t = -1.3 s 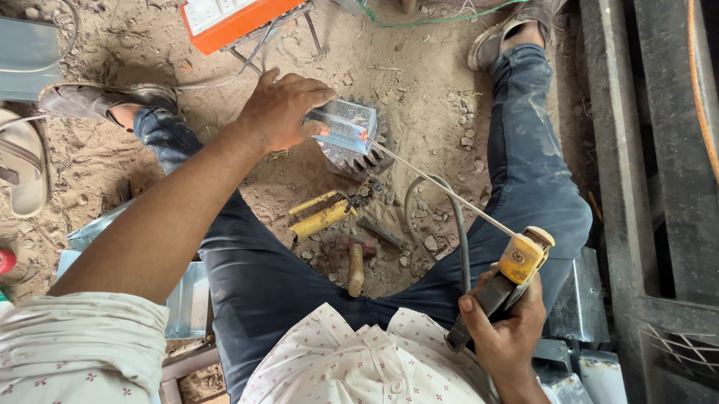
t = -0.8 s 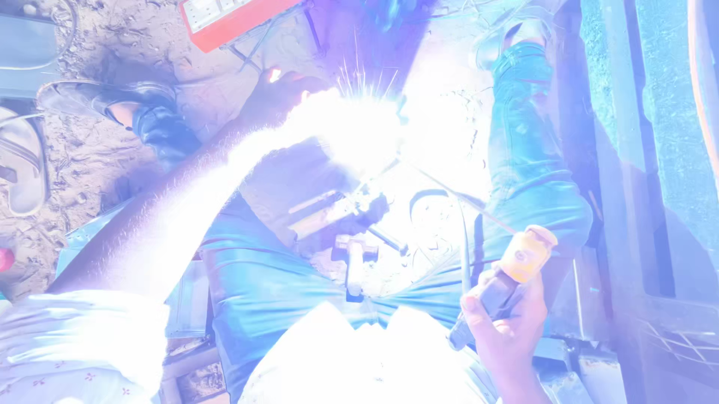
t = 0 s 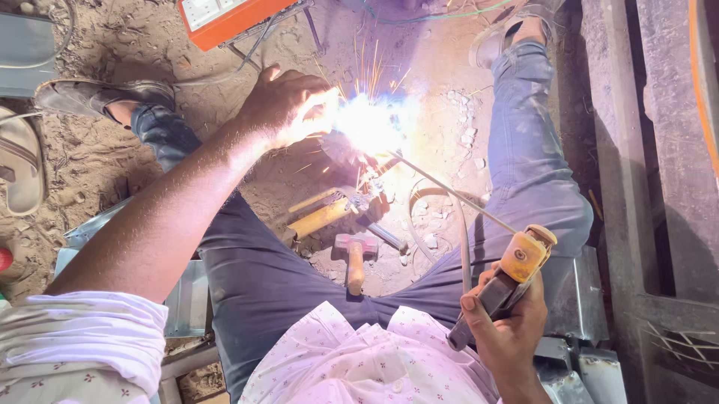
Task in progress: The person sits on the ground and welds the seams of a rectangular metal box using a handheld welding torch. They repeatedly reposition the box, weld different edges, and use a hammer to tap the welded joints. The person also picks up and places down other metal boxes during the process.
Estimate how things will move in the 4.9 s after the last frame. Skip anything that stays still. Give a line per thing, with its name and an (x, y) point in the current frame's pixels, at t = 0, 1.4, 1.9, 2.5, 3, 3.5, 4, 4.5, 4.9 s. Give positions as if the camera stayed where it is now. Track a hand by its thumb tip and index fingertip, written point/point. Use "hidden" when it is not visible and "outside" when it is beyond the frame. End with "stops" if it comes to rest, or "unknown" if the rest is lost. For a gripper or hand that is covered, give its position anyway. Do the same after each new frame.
yellow and black welding electrode holder with rod: (509, 274) (510, 260) (509, 259) (514, 254) (510, 247) stops
right hand: (463, 297)/(496, 269) (464, 277)/(496, 253) (463, 277)/(495, 252) (467, 268)/(500, 247) (463, 265)/(497, 242) (458, 265)/(494, 245) (460, 266)/(496, 243) (461, 264)/(494, 245) (457, 264)/(490, 244)

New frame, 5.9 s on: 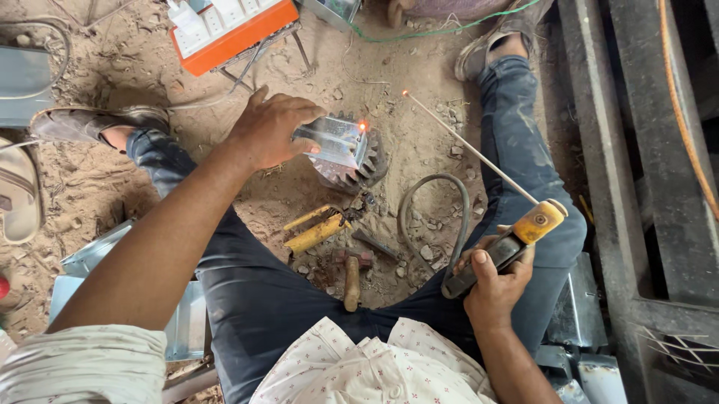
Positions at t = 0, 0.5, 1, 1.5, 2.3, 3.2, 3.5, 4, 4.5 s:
rectangular galvanized metal box: (333, 140) (318, 133) (312, 139) (325, 135) stops
yellow and black welding electrode holder with rod: (517, 240) (508, 235) (508, 235) (500, 252) (498, 240) (491, 241) stops
left hand: (313, 154)/(321, 111) (321, 149)/(303, 98) (285, 138)/(309, 123) (314, 151)/(318, 110) (312, 150)/(317, 112) (313, 153)/(305, 120) (309, 144)/(304, 115) (312, 151)/(302, 124) (313, 151)/(303, 127)
right hand: (478, 249)/(503, 229) (472, 244)/(497, 228) (469, 244)/(496, 229) (455, 264)/(492, 242) (452, 262)/(488, 245) (448, 263)/(483, 244) (449, 265)/(485, 241) (445, 265)/(481, 247) (448, 265)/(482, 248)

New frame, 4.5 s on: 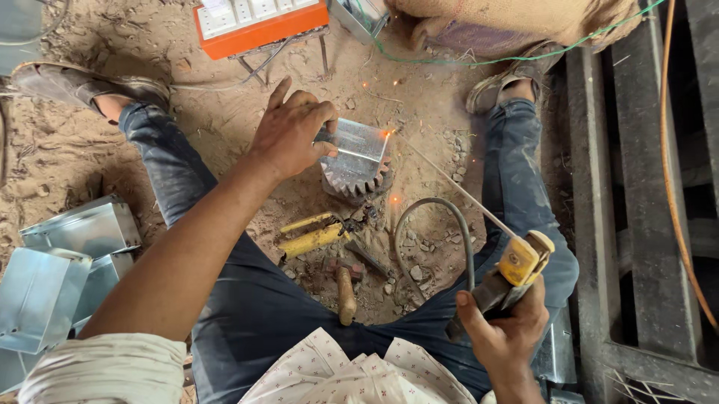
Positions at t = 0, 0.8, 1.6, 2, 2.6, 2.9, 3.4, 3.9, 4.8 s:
yellow and black welding electrode holder with rod: (508, 279) (505, 279) (514, 291) (507, 292) (514, 294) (522, 303) (513, 302) (512, 305) (537, 250)
left hand: (335, 156)/(329, 130) (336, 145)/(334, 120) (335, 155)/(331, 127) (337, 152)/(331, 127) (341, 149)/(336, 124) (338, 153)/(334, 124) (337, 154)/(331, 129) (340, 145)/(338, 112) (344, 151)/(341, 121)
right hand: (462, 292)/(497, 280) (459, 293)/(496, 276) (465, 301)/(499, 283) (460, 304)/(496, 284) (465, 308)/(502, 287) (472, 311)/(507, 290) (465, 316)/(500, 292) (463, 321)/(501, 294) (502, 257)/(522, 242)

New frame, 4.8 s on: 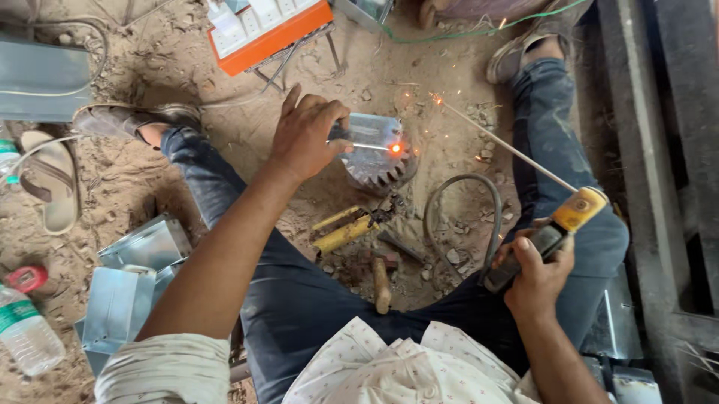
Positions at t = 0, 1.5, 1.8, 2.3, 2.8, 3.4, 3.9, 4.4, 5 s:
rectangular galvanized metal box: (364, 138) (362, 142) (355, 128) (347, 132) (342, 143) (342, 143) (342, 143) (346, 136) (349, 160)
yellow and black welding electrode holder with rod: (556, 230) (542, 231) (530, 213) (476, 167) (467, 184) (462, 188) stops
left hand: (351, 150)/(344, 120) (355, 99)/(359, 112) (341, 119)/(342, 130) (344, 160)/(348, 148) (326, 218)/(319, 199) (316, 230)/(319, 228) (341, 232)/(342, 227) (357, 159)/(357, 134) (357, 126)/(357, 134)
right hand: (522, 240)/(543, 223) (507, 241)/(531, 224) (508, 212)/(519, 206) (468, 157)/(473, 160) (467, 171)/(475, 175) (393, 234)/(388, 237) (363, 287)/(372, 261) (365, 257)/(379, 236) (402, 252)/(407, 237)

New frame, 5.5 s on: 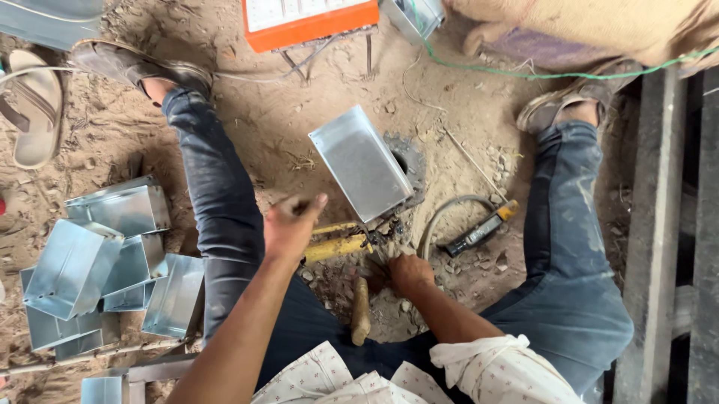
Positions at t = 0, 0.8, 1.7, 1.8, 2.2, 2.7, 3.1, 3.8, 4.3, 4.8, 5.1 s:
rectangular galvanized metal box: (361, 163) (377, 159) (386, 161) (386, 162) (395, 160) (400, 156) (389, 164) (431, 182) (386, 165) (377, 179) (389, 170)
flat steel chisel: (380, 264) (460, 282) (461, 216) (449, 212) (466, 223) (465, 241) (490, 249) (546, 265) (556, 234) (332, 126) (397, 79)
left hand: (325, 194)/(314, 211) (344, 165)/(331, 163) (355, 167)/(340, 163) (354, 168)/(341, 167) (361, 158)/(359, 156) (365, 156)/(355, 158) (372, 165)/(364, 165) (411, 147)/(406, 151) (342, 159)/(338, 159) (345, 168)/(341, 167) (345, 171)/(344, 167)
right hand: (391, 282)/(394, 271) (456, 281)/(473, 287) (468, 234)/(476, 224) (456, 237)/(463, 219) (477, 232)/(488, 232) (474, 254)/(479, 240) (492, 261)/(478, 260) (507, 262)/(517, 251) (519, 216)/(528, 210) (327, 143)/(357, 125) (366, 115)/(401, 82)

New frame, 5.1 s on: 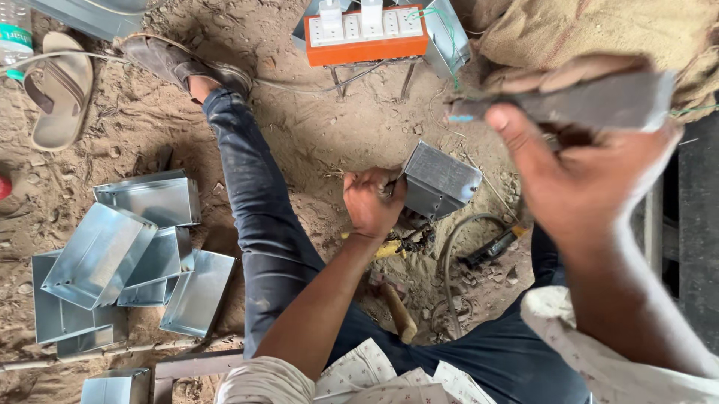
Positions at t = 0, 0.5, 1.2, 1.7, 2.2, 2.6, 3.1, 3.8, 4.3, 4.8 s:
rectangular galvanized metal box: (438, 181) (439, 182) (441, 183) (461, 187) (444, 151) (444, 152) (446, 149) (444, 151) (452, 159) (452, 159)
flat steel chisel: hidden (500, 117) (519, 146) (664, 185) outside (650, 188) (672, 189) (480, 282) (492, 305) (510, 339)
left hand: (398, 177)/(398, 174) (399, 182)/(398, 177) (400, 183)/(400, 178) (418, 171)/(418, 169) (441, 167)/(445, 165) (435, 175)/(452, 162) (437, 176)/(452, 162) (434, 178)/(452, 159) (548, 275)/(552, 217) outside/(661, 402)
right hand: (488, 130)/(522, 106) (462, 139)/(483, 117) (456, 152)/(470, 140) (529, 159)/(551, 147) (665, 192)/(690, 188) (516, 172)/(533, 165) (528, 181)/(543, 176) (451, 263)/(457, 269) (596, 154)/(580, 158) (696, 136)/(666, 144)

